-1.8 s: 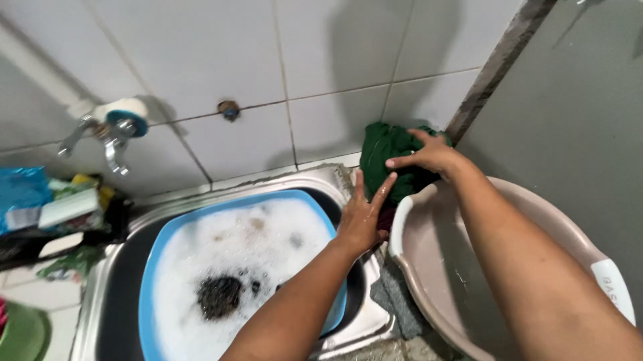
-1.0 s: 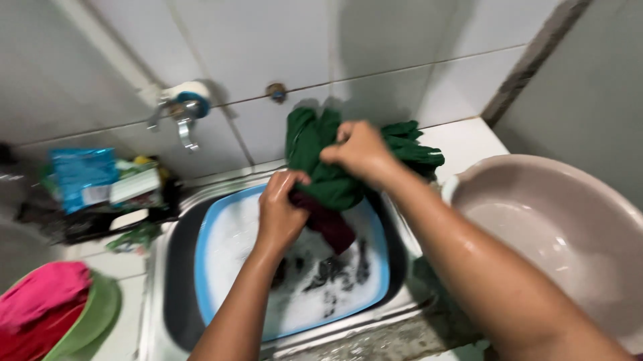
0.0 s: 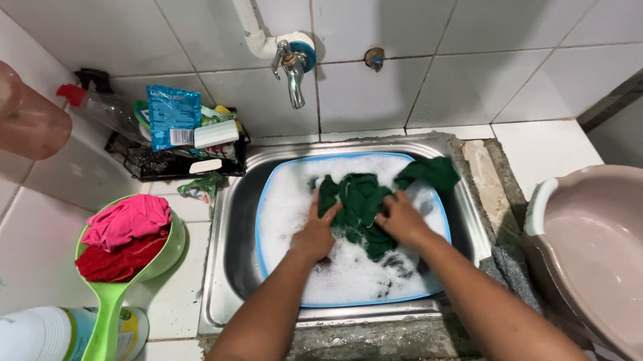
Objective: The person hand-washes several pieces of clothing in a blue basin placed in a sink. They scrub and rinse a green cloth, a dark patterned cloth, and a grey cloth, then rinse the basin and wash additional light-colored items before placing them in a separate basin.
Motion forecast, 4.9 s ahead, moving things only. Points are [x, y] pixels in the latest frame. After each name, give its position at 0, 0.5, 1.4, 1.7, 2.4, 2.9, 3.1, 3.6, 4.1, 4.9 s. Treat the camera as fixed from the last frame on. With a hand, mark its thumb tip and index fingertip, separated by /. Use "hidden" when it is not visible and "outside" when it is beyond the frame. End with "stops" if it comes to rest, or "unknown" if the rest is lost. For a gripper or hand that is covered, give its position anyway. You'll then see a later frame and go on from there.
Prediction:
green cloth: [397, 201] [381, 201] [352, 240] [352, 240] [352, 240] [352, 240] [352, 240] [352, 240] [352, 240] [374, 199]
dark green cloth: [350, 201] [329, 195] [298, 229] [298, 229] [298, 229] [298, 229] [298, 229] [298, 229] [298, 229] [303, 197]
maroon cloth: [321, 259] [315, 263] [291, 276] stops
left hand: [331, 240]/[341, 203] [318, 259]/[330, 236] [307, 146]/[309, 142] [308, 147]/[313, 150] [303, 152]/[317, 158] [330, 195]/[354, 201] [308, 186]/[324, 198] [309, 147]/[320, 149] [304, 141]/[315, 141] [335, 229]/[320, 193]
right hand: [379, 217]/[387, 207] [368, 238]/[372, 237] [245, 66]/[251, 50] [251, 60]/[249, 65] [335, 91]/[319, 102] [332, 149]/[333, 172] [331, 158]/[331, 172] [294, 61]/[288, 63] [264, 64]/[257, 59] [340, 240]/[346, 207]

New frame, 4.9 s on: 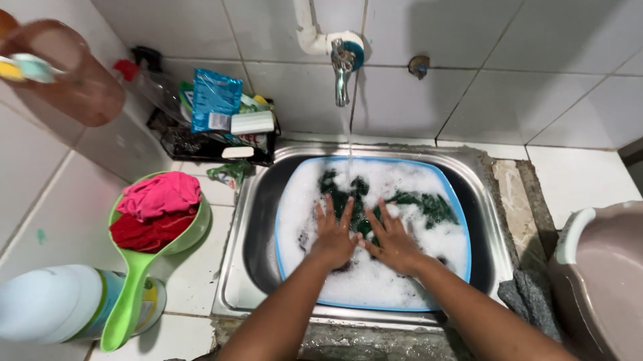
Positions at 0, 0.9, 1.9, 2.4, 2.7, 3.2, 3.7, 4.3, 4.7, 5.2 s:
green cloth: [402, 211] [389, 249] [365, 221] [395, 239] [405, 219] [375, 243] [365, 209] [385, 211] [455, 166] [388, 229]
dark green cloth: [344, 196] [361, 187] stops
left hand: [361, 234]/[350, 197] [371, 227]/[363, 218] [353, 258]/[359, 214] [382, 227]/[375, 216] [389, 228]/[380, 214] [345, 238]/[345, 231] [350, 274]/[355, 257] [406, 254]/[368, 189] [366, 182]/[366, 171] [370, 262]/[386, 223]
right hand: [363, 246]/[372, 214] [384, 218]/[381, 211] [399, 268]/[390, 233] [401, 211]/[419, 200] [405, 183]/[419, 153] [404, 230]/[396, 211] [389, 270]/[383, 262] [386, 198]/[391, 185] [520, 155]/[535, 137] [395, 266]/[385, 227]

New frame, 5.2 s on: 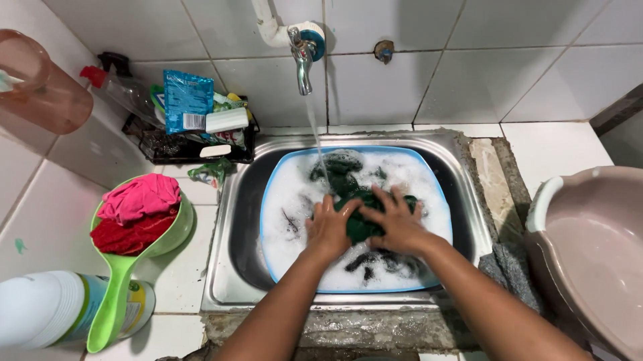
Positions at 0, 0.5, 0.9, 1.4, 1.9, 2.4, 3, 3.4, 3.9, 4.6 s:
green cloth: [362, 211] [364, 196] [367, 181] [351, 179] [362, 201] [356, 200] [443, 129] [486, 130] [486, 137] [486, 137]
dark green cloth: [337, 168] [337, 168] [337, 168] [337, 168] [337, 168] [337, 168] [337, 168] [337, 168] [349, 167] [339, 212]
left hand: [347, 243]/[360, 205] [333, 258]/[339, 234] [372, 193]/[362, 142] [308, 203]/[347, 187] [373, 189]/[357, 175] [326, 175]/[334, 178] [398, 114]/[415, 124] [464, 128]/[450, 122] [344, 226]/[329, 197] [315, 194]/[315, 189]
right hand: [372, 246]/[361, 209] [374, 253]/[379, 247] [346, 227]/[355, 197] [373, 166]/[383, 148] [383, 175]/[348, 190] [362, 176]/[356, 172] [459, 126]/[467, 98] [489, 131]/[503, 122] [346, 205]/[336, 165] [348, 201]/[362, 170]

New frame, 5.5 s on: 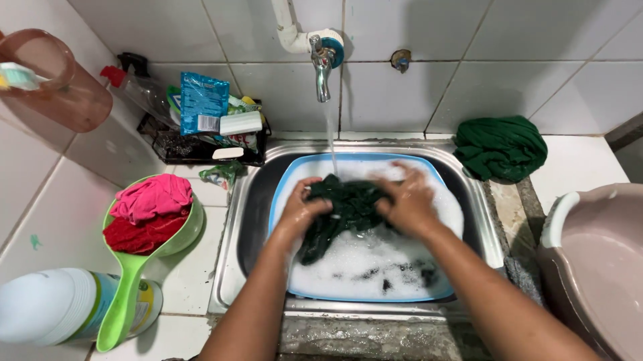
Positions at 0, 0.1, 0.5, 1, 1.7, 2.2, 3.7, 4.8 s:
dark green cloth: [342, 211] [365, 206] [345, 198] [340, 206] [362, 212] [372, 204] [391, 188] [349, 209]
left hand: [331, 205]/[322, 180] [332, 227]/[329, 195] [339, 214]/[327, 222] [314, 170]/[330, 173] [304, 186]/[292, 184] [353, 232]/[344, 217] [336, 175]/[326, 168] [353, 203]/[327, 158]
right hand: [381, 206]/[373, 178] [366, 235]/[360, 202] [375, 247]/[376, 223] [342, 227]/[370, 206] [431, 169]/[440, 157] [379, 262]/[369, 241] [447, 142]/[452, 128] [367, 260]/[374, 187]

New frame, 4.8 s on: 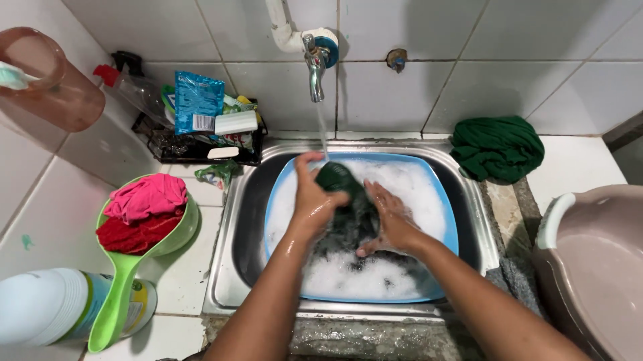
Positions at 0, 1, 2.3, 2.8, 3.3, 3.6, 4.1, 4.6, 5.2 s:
dark green cloth: [344, 206] [347, 186] [439, 177] [507, 174] stops
maroon cloth: [330, 229] [330, 229] [330, 229] [330, 229] [333, 211] [334, 207] [337, 199] [350, 182] [361, 167]
beige-grey cloth: hidden hidden hidden hidden hidden hidden [383, 183] [374, 200] [366, 215]
left hand: [347, 199]/[321, 155] [291, 175]/[309, 170] [388, 160]/[405, 162] [483, 177]/[461, 157] [341, 231]/[323, 208] [330, 265]/[324, 250] [346, 169]/[341, 153] [361, 257]/[346, 220] [369, 194]/[352, 163]
right hand: [363, 256]/[369, 184] [375, 182]/[381, 151] [444, 142]/[434, 134] [523, 175]/[519, 151] [371, 213]/[361, 187] [380, 231]/[380, 233] [373, 178]/[366, 134] [370, 238]/[367, 229] [395, 168]/[400, 152]

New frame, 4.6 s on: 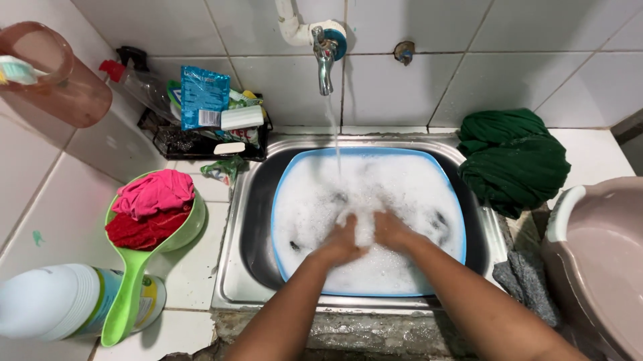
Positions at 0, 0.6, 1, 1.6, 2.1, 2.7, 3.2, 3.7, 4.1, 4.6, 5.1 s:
maroon cloth: [359, 177] [371, 161] [342, 200] [351, 183] [349, 194] [523, 89] [546, 106] [529, 111] stops
beige-grey cloth: [381, 195] [372, 210] [367, 205] [359, 197] [342, 213] [497, 116] [539, 116] [509, 122] stops
dark patterned cloth: [435, 232] [435, 232] [435, 232] [435, 232] [435, 232] [435, 232] [435, 232] [435, 232] [371, 231] [359, 224] hidden
left hand: [366, 253]/[351, 216] [376, 189]/[358, 159] [392, 231]/[409, 181] [361, 179]/[343, 158] [346, 183]/[359, 191] [456, 114]/[448, 107] [457, 148]/[451, 131] [335, 245]/[333, 236] [345, 224]/[340, 219] [332, 213]/[318, 199] [334, 228]/[323, 217]
right hand: [375, 234]/[371, 224] [404, 162]/[409, 146] [384, 180]/[360, 196] [376, 165]/[358, 158] [339, 204]/[342, 194] [547, 90]/[578, 65] [479, 130]/[481, 112] [387, 248]/[387, 249] [374, 218]/[376, 213] [391, 199]/[395, 194] [376, 232]/[379, 220]

